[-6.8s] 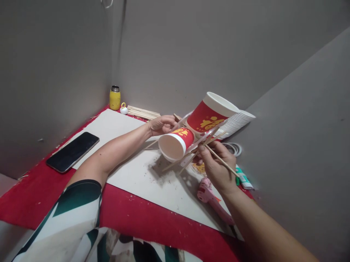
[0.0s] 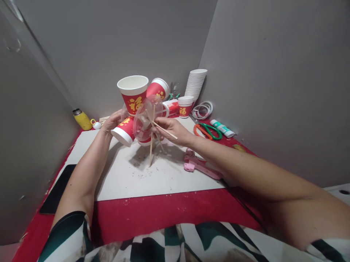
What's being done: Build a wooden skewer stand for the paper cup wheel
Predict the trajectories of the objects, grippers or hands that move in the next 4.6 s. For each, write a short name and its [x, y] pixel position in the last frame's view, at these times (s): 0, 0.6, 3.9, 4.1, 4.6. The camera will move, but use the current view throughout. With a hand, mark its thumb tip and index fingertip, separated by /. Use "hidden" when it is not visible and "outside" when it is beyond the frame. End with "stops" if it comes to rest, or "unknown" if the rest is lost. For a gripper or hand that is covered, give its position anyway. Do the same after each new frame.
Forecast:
red paper cup wheel with axle: [142, 113] [134, 129] [140, 121] [139, 121] [137, 121]
rubber-banded pair of wooden skewers: hidden [114, 140] hidden [123, 123] hidden
left hand: [125, 113]/[130, 111] [114, 151]/[114, 150] unknown

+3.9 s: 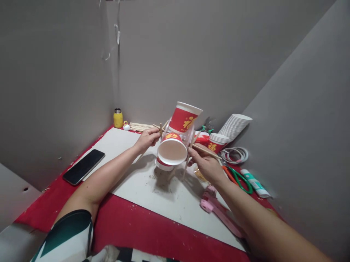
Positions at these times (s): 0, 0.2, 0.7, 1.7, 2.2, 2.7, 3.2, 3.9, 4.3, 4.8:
red paper cup wheel with axle: [177, 136] [175, 136] [174, 135] [171, 134] [174, 135] [179, 140] [176, 144] [170, 152] [166, 139] [157, 111]
rubber-banded pair of wooden skewers: [189, 151] [187, 152] [188, 150] [188, 148] [186, 149] [186, 152] [180, 150] [197, 199] [204, 205] [182, 202]
rubber-banded pair of wooden skewers: hidden [160, 132] hidden hidden hidden hidden hidden hidden hidden [165, 155]
right hand: [187, 148]/[182, 148] [185, 149]/[182, 150] [185, 148]/[181, 147] [185, 152]/[183, 149] [185, 152]/[182, 149] [185, 152]/[186, 154] [178, 149]/[180, 149] [191, 190]/[187, 188] [196, 198]/[195, 197] [175, 195]/[170, 196]

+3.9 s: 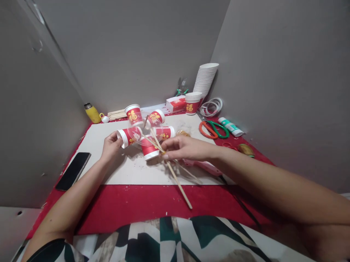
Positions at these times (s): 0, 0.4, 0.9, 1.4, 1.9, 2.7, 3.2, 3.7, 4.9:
red paper cup wheel with axle: [145, 131] [137, 121] [115, 97] [109, 98] [101, 97] [104, 100] [92, 92] stops
rubber-banded pair of wooden skewers: [169, 164] [177, 167] [164, 171] [156, 161] stops
rubber-banded pair of wooden skewers: hidden hidden [144, 135] [144, 135] [140, 132] [135, 132] [140, 133] stops
left hand: [127, 138]/[126, 135] [119, 130]/[118, 128] [100, 113]/[96, 112] [96, 114]/[93, 114] [89, 116]/[85, 113] [95, 119]/[90, 115] [85, 113]/[81, 112] [83, 113]/[80, 111] [86, 114]/[80, 110]
right hand: [162, 159]/[162, 158] [169, 164]/[171, 163] [157, 168]/[154, 169] [149, 141]/[144, 139] [140, 136]/[142, 136] [139, 135]/[140, 135] unknown

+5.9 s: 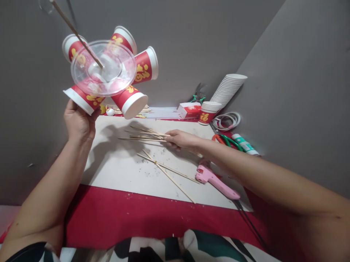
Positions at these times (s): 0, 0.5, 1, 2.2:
bunch of loose wooden skewers: [153, 135] [152, 146] [150, 145] [145, 145]
left hand: [89, 99]/[86, 95] [93, 101]/[85, 97] [92, 101]/[84, 96] [86, 101]/[79, 96]
right hand: [162, 139]/[168, 143] [162, 150]/[165, 153] [157, 153]/[166, 156] [153, 147]/[154, 148]

